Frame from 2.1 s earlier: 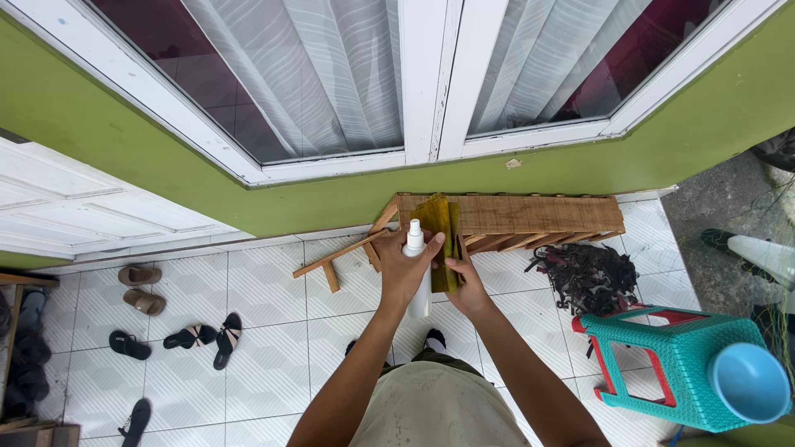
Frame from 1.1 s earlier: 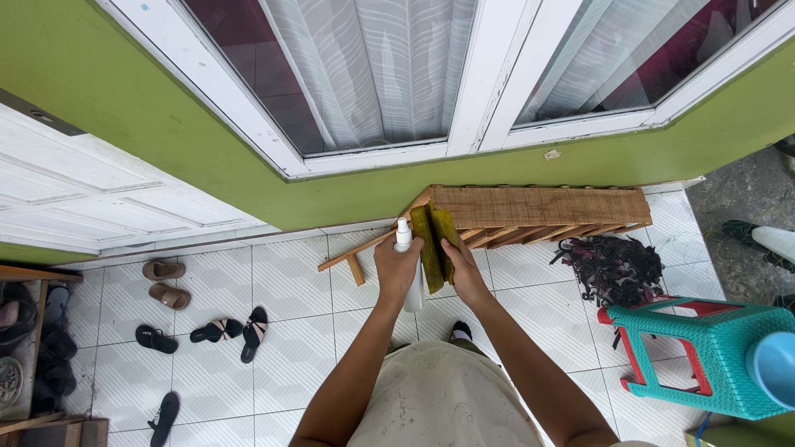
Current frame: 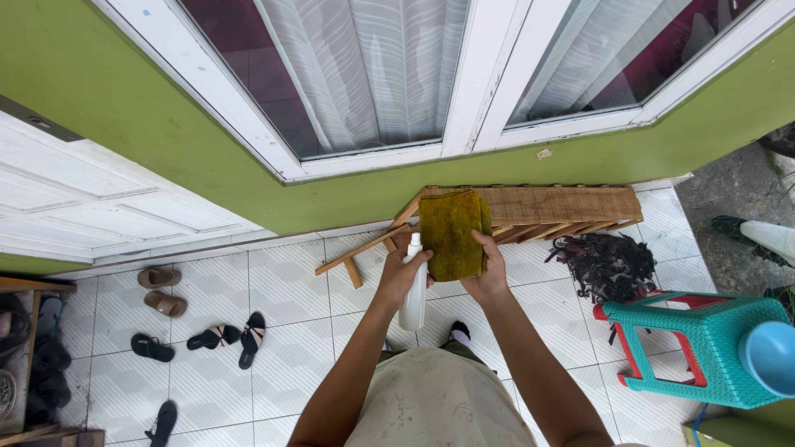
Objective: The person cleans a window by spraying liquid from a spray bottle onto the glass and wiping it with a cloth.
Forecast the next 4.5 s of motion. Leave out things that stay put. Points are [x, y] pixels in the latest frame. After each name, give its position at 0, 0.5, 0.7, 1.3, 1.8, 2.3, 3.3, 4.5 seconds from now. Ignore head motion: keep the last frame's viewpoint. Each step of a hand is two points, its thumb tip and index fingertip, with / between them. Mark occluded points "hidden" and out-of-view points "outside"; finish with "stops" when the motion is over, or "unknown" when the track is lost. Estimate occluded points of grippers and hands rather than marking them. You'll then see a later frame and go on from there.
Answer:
white spray bottle: [412, 286] [431, 283] [438, 284] [456, 285] [436, 264] [420, 235] [369, 197] outside
olive-yellow cloth: [453, 235] [470, 238] [482, 241] [501, 254] [504, 240] [478, 210] [434, 185] [473, 153]
left hand: [429, 251]/[426, 255] [451, 257]/[446, 243] [462, 259]/[454, 241] [478, 271]/[471, 259] [451, 242]/[449, 241] [409, 199]/[430, 199] [366, 169]/[353, 130] outside
right hand: [478, 230]/[458, 219] [493, 236]/[476, 215] [514, 233]/[482, 218] [526, 236]/[495, 225] [538, 228]/[497, 216] [516, 196]/[480, 183] [467, 173]/[436, 161] [510, 135]/[474, 119]

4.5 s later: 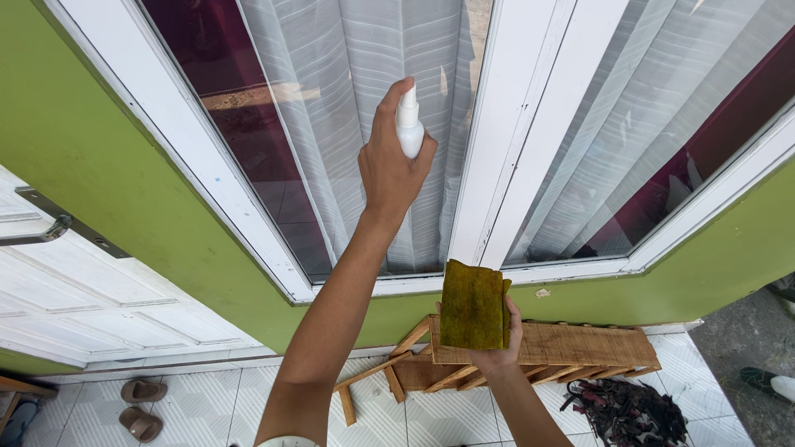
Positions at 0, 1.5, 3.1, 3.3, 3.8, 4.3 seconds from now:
white spray bottle: [410, 134] [370, 124] [349, 83] [372, 88] outside outside
olive-yellow cloth: [475, 307] [560, 92] outside [413, 2] outside outside
left hand: [425, 135]/[402, 81] [393, 119]/[358, 61] [382, 72]/[356, 35] [398, 81]/[376, 28] outside outside
right hand: [508, 295]/[476, 275] [526, 125]/[562, 104] [392, 2]/outside [412, 56]/outside outside outside

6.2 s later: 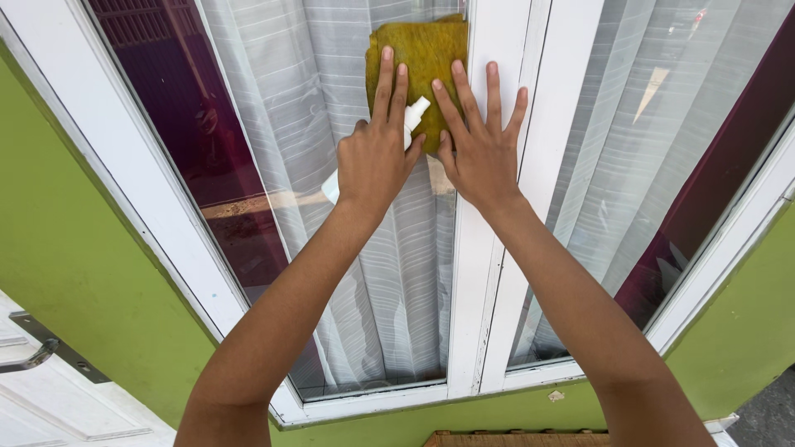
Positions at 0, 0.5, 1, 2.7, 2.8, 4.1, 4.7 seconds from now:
white spray bottle: [379, 149] [318, 38] outside hidden [301, 34] hidden [391, 211]
olive-yellow cloth: [417, 81] outside outside outside outside [439, 32] [428, 146]

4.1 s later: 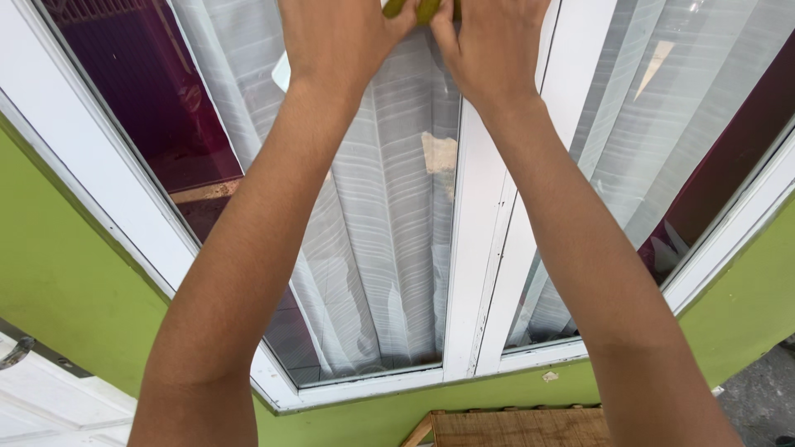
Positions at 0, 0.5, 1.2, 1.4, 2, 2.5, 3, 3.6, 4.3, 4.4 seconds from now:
white spray bottle: hidden [372, 200] [302, 152] [369, 164] [371, 231] [361, 173] [318, 233] [359, 337] [351, 324] [352, 322]
olive-yellow cloth: [422, 9] [410, 131] [418, 96] [411, 126] [407, 175] [379, 115] [393, 146] [418, 263] hidden hidden
right hand: [447, 11]/outside [438, 183]/[433, 138] [434, 95]/[440, 88] [442, 156]/[436, 108] [430, 215]/[429, 178] [386, 135]/[389, 85] [366, 171]/[372, 130] [389, 275]/[407, 244] unknown

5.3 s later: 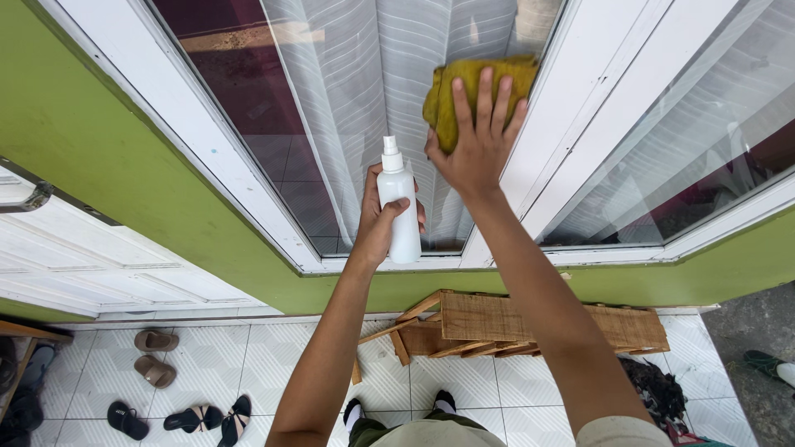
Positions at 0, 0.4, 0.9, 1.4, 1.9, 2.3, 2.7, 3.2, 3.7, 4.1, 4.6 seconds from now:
white spray bottle: [399, 205] [385, 208] [387, 210] [388, 206] [385, 214] [395, 203] [387, 200] [402, 208] [373, 200] [387, 214] [393, 247]
olive-yellow cloth: [477, 99] [488, 35] [461, 180] [494, 59] [450, 186] [465, 149] [460, 143] [461, 157] [436, 152] [438, 203] [447, 234]
left hand: [405, 202]/[397, 164] [383, 195]/[394, 170] [385, 194]/[400, 172] [385, 190]/[403, 165] [379, 185]/[399, 180] [405, 189]/[404, 167] [400, 182]/[396, 170] [406, 195]/[405, 175] [375, 183]/[383, 166] [396, 202]/[393, 184] [398, 235]/[396, 206]
right hand: [434, 127]/[459, 81] [448, 53]/outside [439, 195]/[449, 164] [458, 89]/[481, 39] [432, 202]/[440, 172] [441, 173]/[450, 134] [435, 163]/[446, 131] [437, 172]/[448, 139] [420, 175]/[424, 141] [431, 222]/[429, 190] [466, 236]/[446, 223]

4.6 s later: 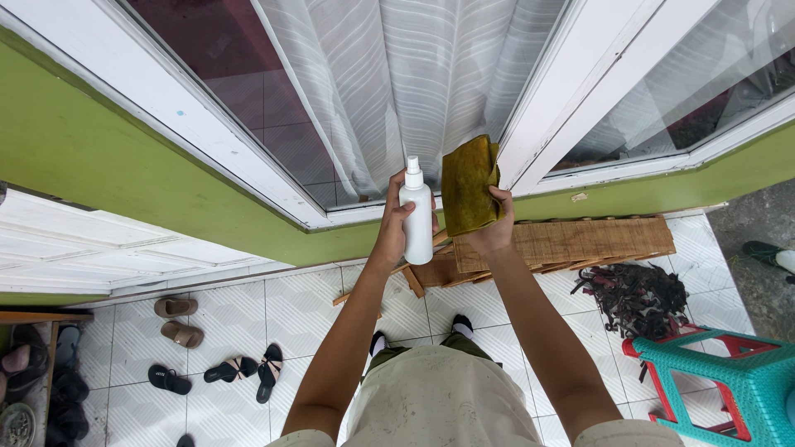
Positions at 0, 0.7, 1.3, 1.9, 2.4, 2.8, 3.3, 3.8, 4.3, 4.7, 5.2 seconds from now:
white spray bottle: [416, 216] [422, 226] [420, 231] [421, 239] [425, 240] [422, 227] [420, 211] [429, 181] [399, 211] [389, 211] [397, 207]
olive-yellow cloth: [471, 186] [475, 219] [493, 229] [485, 224] [483, 220] [487, 220] [492, 216] [496, 218] [515, 156] [488, 76] [451, 168]
left hand: [421, 203]/[413, 166] [441, 225]/[419, 170] [422, 214]/[411, 165] [417, 209]/[420, 177] [437, 224]/[415, 175] [430, 215]/[405, 162] [436, 204]/[416, 159] [444, 186]/[425, 148] [416, 215]/[394, 178] [406, 218]/[383, 180] [413, 215]/[394, 176]
right hand: [494, 187]/[468, 174] [514, 214]/[482, 192] [533, 224]/[504, 204] [524, 217]/[494, 197] [521, 211]/[491, 193] [524, 211]/[494, 193] [530, 211]/[504, 191] [533, 213]/[507, 192] [514, 177]/[540, 147] [455, 124]/[470, 87] [439, 193]/[430, 170]

